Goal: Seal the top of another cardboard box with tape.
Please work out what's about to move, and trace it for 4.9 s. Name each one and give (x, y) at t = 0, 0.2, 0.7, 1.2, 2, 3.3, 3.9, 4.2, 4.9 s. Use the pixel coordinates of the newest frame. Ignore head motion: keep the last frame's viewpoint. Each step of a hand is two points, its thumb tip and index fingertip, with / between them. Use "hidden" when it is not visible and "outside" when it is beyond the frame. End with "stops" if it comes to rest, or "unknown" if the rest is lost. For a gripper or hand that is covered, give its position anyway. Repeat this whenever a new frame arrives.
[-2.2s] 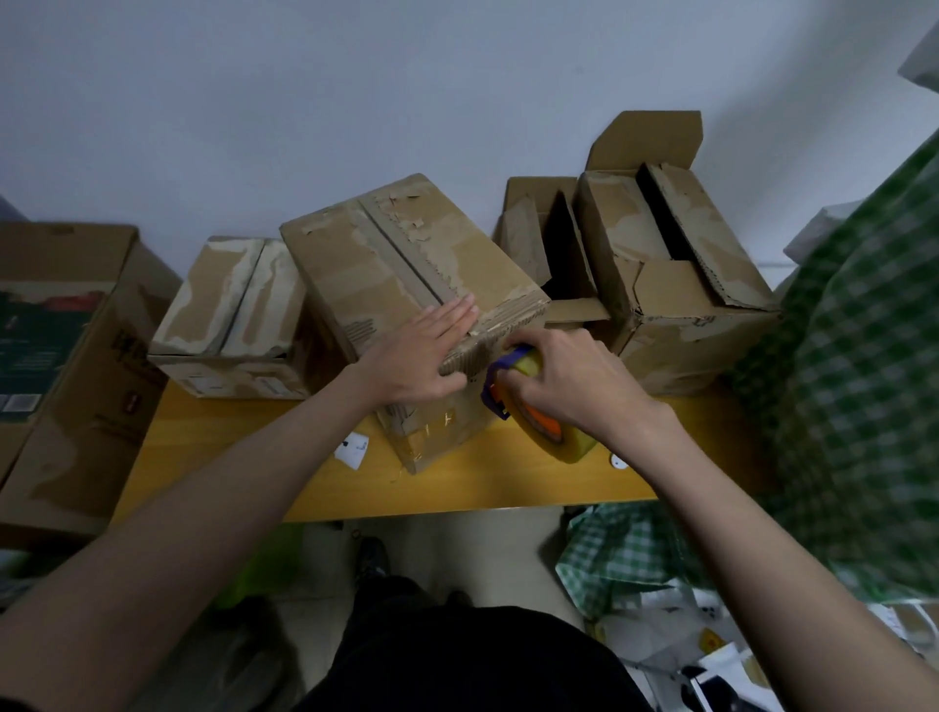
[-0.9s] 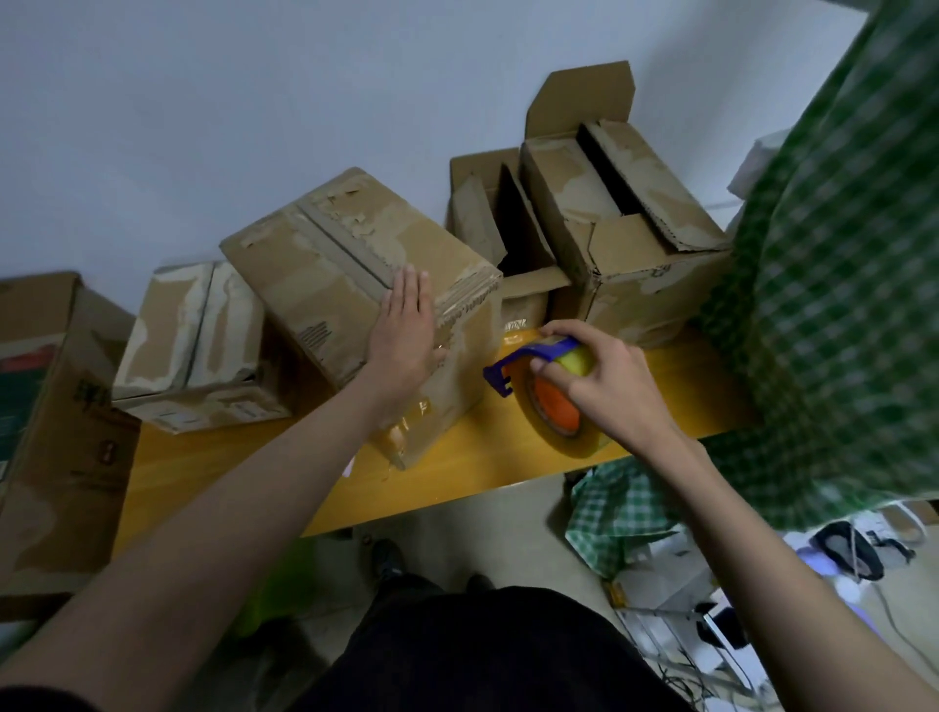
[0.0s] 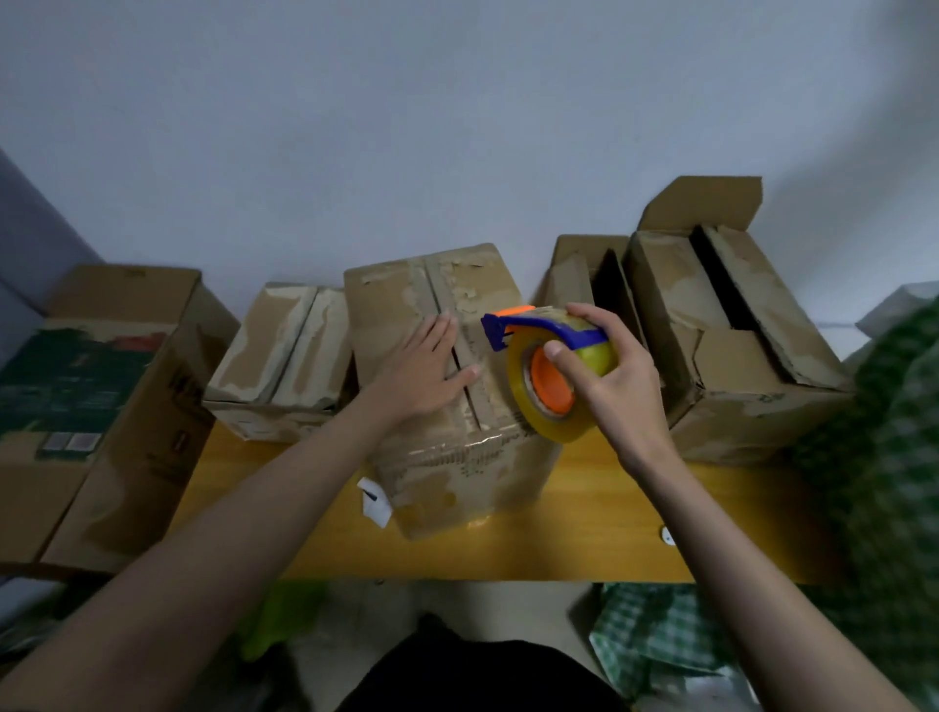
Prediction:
large closed cardboard box with worn center seam: (448, 382) (449, 372) (448, 360) (453, 360) (480, 363) (484, 365) (471, 368) (472, 359) (477, 359)
blue and orange tape dispenser with yellow roll: (552, 371) (533, 340) (507, 290) (540, 266) (599, 260) (591, 254) (553, 274) (566, 253) (586, 241)
left hand: (479, 364)/(454, 314) (482, 344)/(458, 293) (466, 323)/(446, 280) (444, 266)/(424, 251) (570, 324)/(505, 272) (582, 272)/(561, 272) (549, 296)/(529, 279) (542, 281)/(521, 253) (507, 229)/(514, 247)
right hand: (552, 343)/(570, 307) (531, 319)/(552, 279) (497, 288)/(516, 249) (538, 263)/(544, 224) (615, 242)/(628, 217) (626, 240)/(625, 216) (564, 263)/(573, 227) (584, 254)/(598, 214) (600, 261)/(614, 215)

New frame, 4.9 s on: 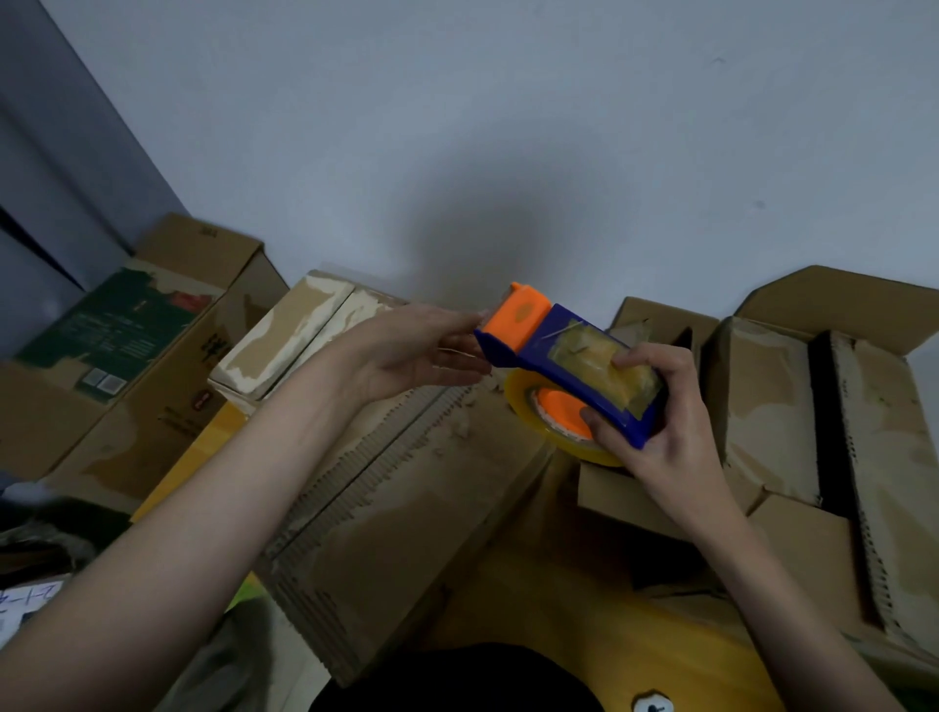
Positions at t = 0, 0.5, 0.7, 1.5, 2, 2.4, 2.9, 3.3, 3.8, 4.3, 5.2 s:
large closed cardboard box with worn center seam: (384, 492) (384, 492) (384, 492) (383, 459) (387, 460) (388, 465) (378, 474) (333, 475) (337, 486) (339, 494) (345, 503)
blue and orange tape dispenser with yellow roll: (572, 379) (556, 382) (543, 361) (512, 337) (517, 336) (534, 339) (540, 342) (498, 392) (514, 413) (568, 484) (653, 609)
left hand: (493, 318)/(496, 344) (476, 323)/(475, 324) (455, 303)/(453, 301) (426, 300)/(416, 292) (432, 305)/(417, 297) (439, 310)/(441, 316) (447, 324)/(437, 299) (421, 346)/(436, 317) (426, 351)/(441, 320) stops
right hand: (585, 411)/(623, 355) (556, 430)/(591, 355) (540, 418)/(573, 336) (503, 349)/(515, 287) (507, 347)/(516, 284) (534, 370)/(565, 318) (537, 380)/(571, 339) (490, 447)/(523, 401) (504, 465)/(537, 418) (566, 543)/(597, 497) (678, 700)/(686, 608)

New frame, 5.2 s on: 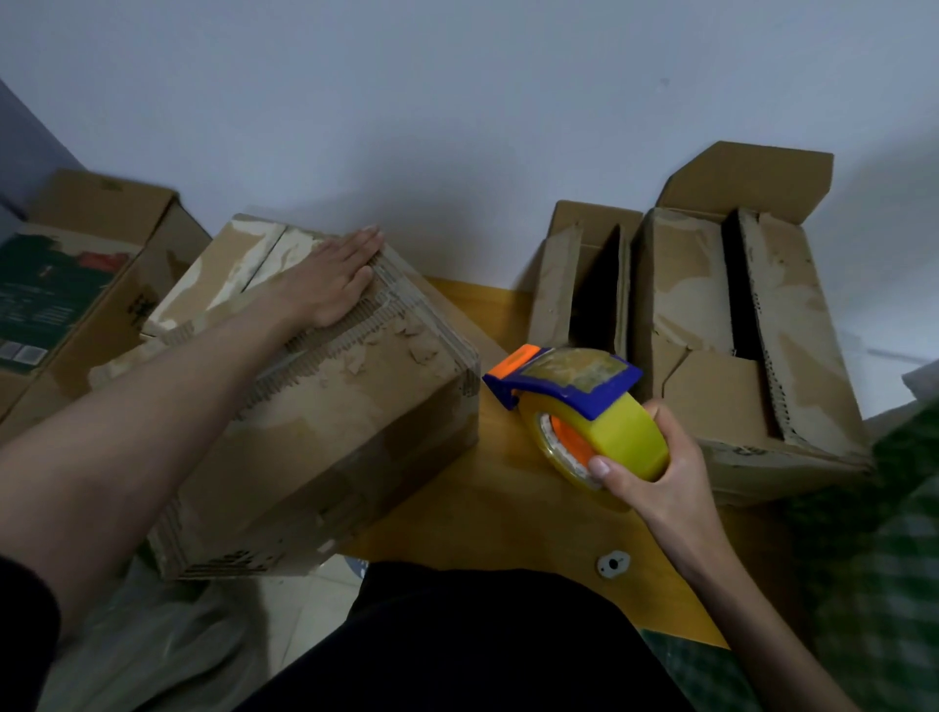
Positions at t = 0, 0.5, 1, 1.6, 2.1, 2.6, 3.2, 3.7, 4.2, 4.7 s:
large closed cardboard box with worn center seam: (301, 404) (301, 402) (294, 395) (290, 396) (289, 404) (294, 397) (296, 393) (300, 389) (309, 383) (313, 386)
blue and orange tape dispenser with yellow roll: (584, 415) (585, 415) (580, 401) (573, 404) (611, 448) (573, 440) (563, 465) (559, 476) (548, 497) (553, 474)
left hand: (369, 264)/(380, 232) (409, 277)/(378, 231) (476, 329)/(444, 277) (483, 341)/(441, 279) (483, 343)/(441, 280) (488, 347)/(442, 280) (490, 357)/(440, 280) (489, 371)/(442, 283) stops
right hand: (602, 461)/(616, 422) (598, 458)/(608, 424) (598, 448)/(607, 408) (561, 457)/(583, 347) (604, 496)/(635, 395) (532, 413)/(537, 374) (529, 450)/(530, 418) (535, 479)/(534, 445) (532, 539)/(517, 485) (499, 424)/(496, 421)

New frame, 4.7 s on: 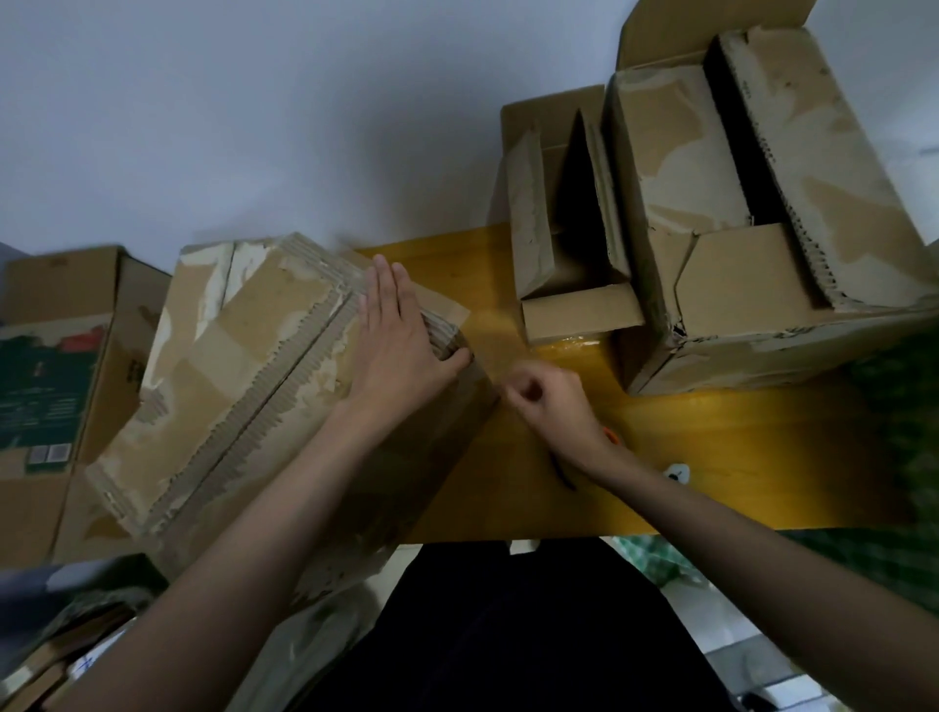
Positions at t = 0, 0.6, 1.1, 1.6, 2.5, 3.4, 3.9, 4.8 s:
large closed cardboard box with worn center seam: (293, 418) (296, 417) (288, 429) (291, 421) (290, 418) (286, 424) (289, 424) (278, 431)
left hand: (473, 344)/(391, 259) (408, 301)/(360, 247) (293, 231)/(300, 233) (315, 228)/(310, 235) (304, 237)/(313, 241) (346, 267)/(344, 257) (324, 254)/(304, 225) (353, 280)/(301, 235)
right hand: (505, 387)/(501, 385) (445, 327)/(462, 337) (441, 327)/(459, 331) (448, 321)/(455, 326) (438, 322)/(447, 327) (414, 313)/(414, 304) (436, 329)/(432, 318) (417, 325)/(419, 322)

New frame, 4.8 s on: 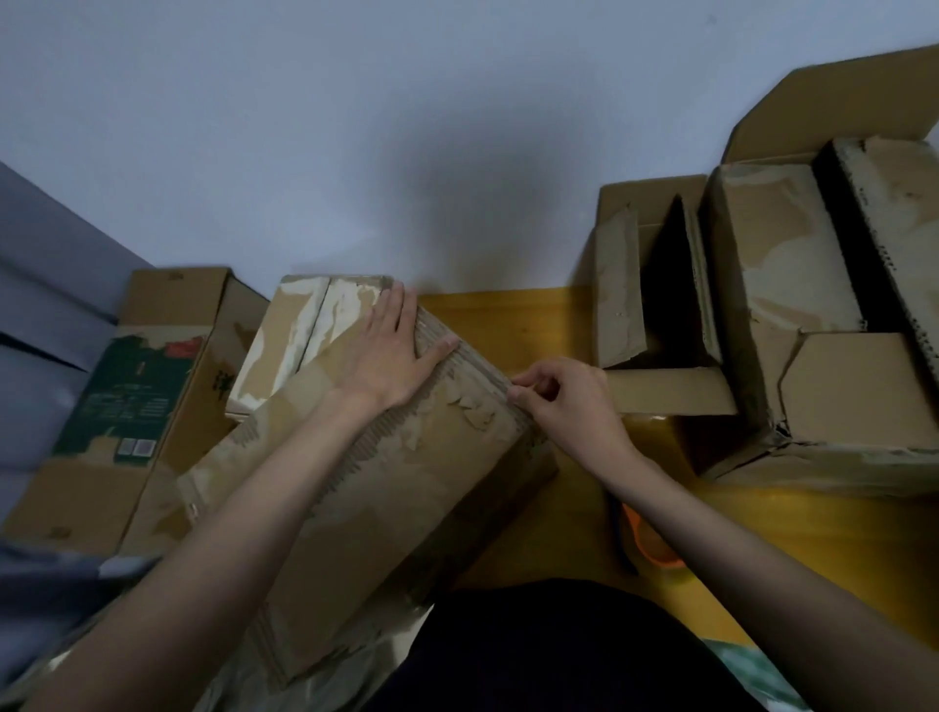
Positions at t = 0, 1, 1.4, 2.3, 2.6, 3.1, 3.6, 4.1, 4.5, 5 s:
large closed cardboard box with worn center seam: (367, 470) (364, 480) (366, 473) (424, 405) (424, 407) (428, 341) (435, 348) (433, 332) (419, 341) (402, 339)
blue and orange tape dispenser with yellow roll: (651, 539) (651, 539) (651, 539) (651, 539) (651, 539) (651, 539) (638, 526) (648, 507) (620, 527) (526, 525)
left hand: (453, 334)/(408, 286) (560, 424)/(494, 354) (345, 396)/(299, 363) (388, 511)/(335, 390) (392, 548)/(339, 405) (457, 437)/(366, 352) (468, 429)/(374, 346) (449, 433)/(368, 341) (432, 443)/(375, 342) (438, 433)/(467, 426)
right hand: (512, 386)/(514, 383) (532, 400)/(522, 385) (502, 402)/(515, 389) (507, 410)/(533, 356) (517, 480)/(541, 428) (558, 365)/(586, 323) (608, 538)/(636, 533) (620, 535)/(640, 519) (608, 553)/(630, 550) (503, 598)/(557, 553)

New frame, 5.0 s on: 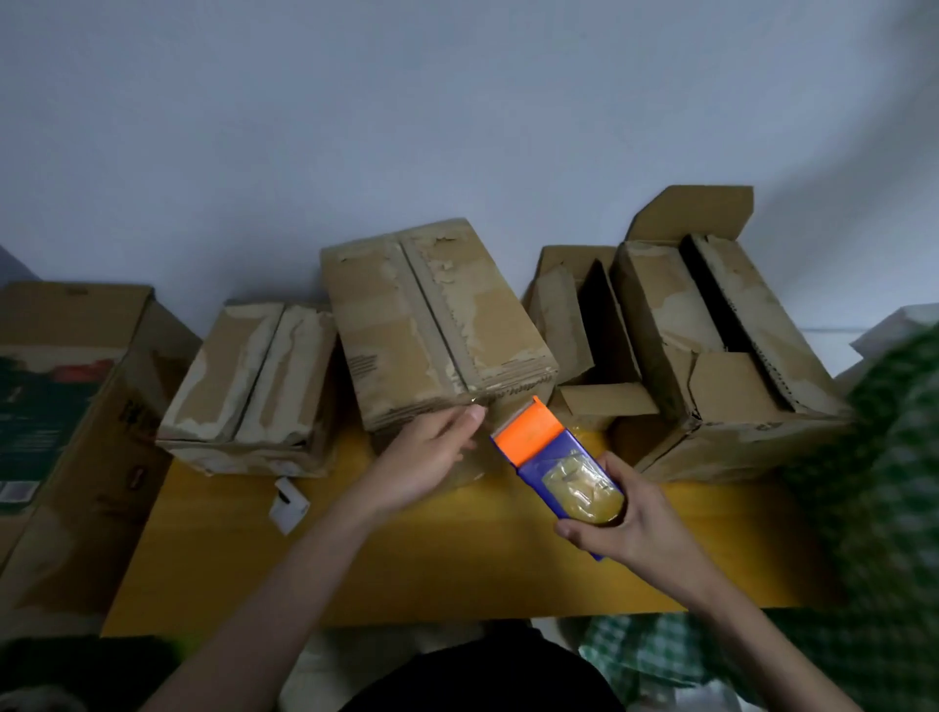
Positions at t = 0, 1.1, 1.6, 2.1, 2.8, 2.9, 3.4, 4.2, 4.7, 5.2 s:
large closed cardboard box with worn center seam: (434, 338) (434, 338) (434, 338) (434, 338) (433, 333) (430, 330) (451, 336) (460, 339) (444, 343) (447, 344)
blue and orange tape dispenser with yellow roll: (562, 473) (497, 391) (465, 378) (453, 375) (465, 371) (464, 367) (503, 356) (551, 335) (518, 361) (517, 361)
left hand: (483, 406)/(490, 410) (405, 400)/(412, 411) (362, 428)/(366, 439) (368, 422)/(366, 446) (441, 457)/(376, 393) (443, 463)/(376, 395) (455, 468)/(394, 395) (519, 429)/(454, 364) (482, 456)/(429, 377) (492, 456)/(438, 375)
right hand: (556, 529)/(582, 496) (520, 434)/(513, 366) (483, 402)/(472, 357) (468, 400)/(456, 355) (501, 375)/(489, 328) (503, 370)/(491, 325) (542, 363)/(535, 313) (592, 332)/(596, 292) (554, 355)/(558, 327) (557, 367)/(550, 321)

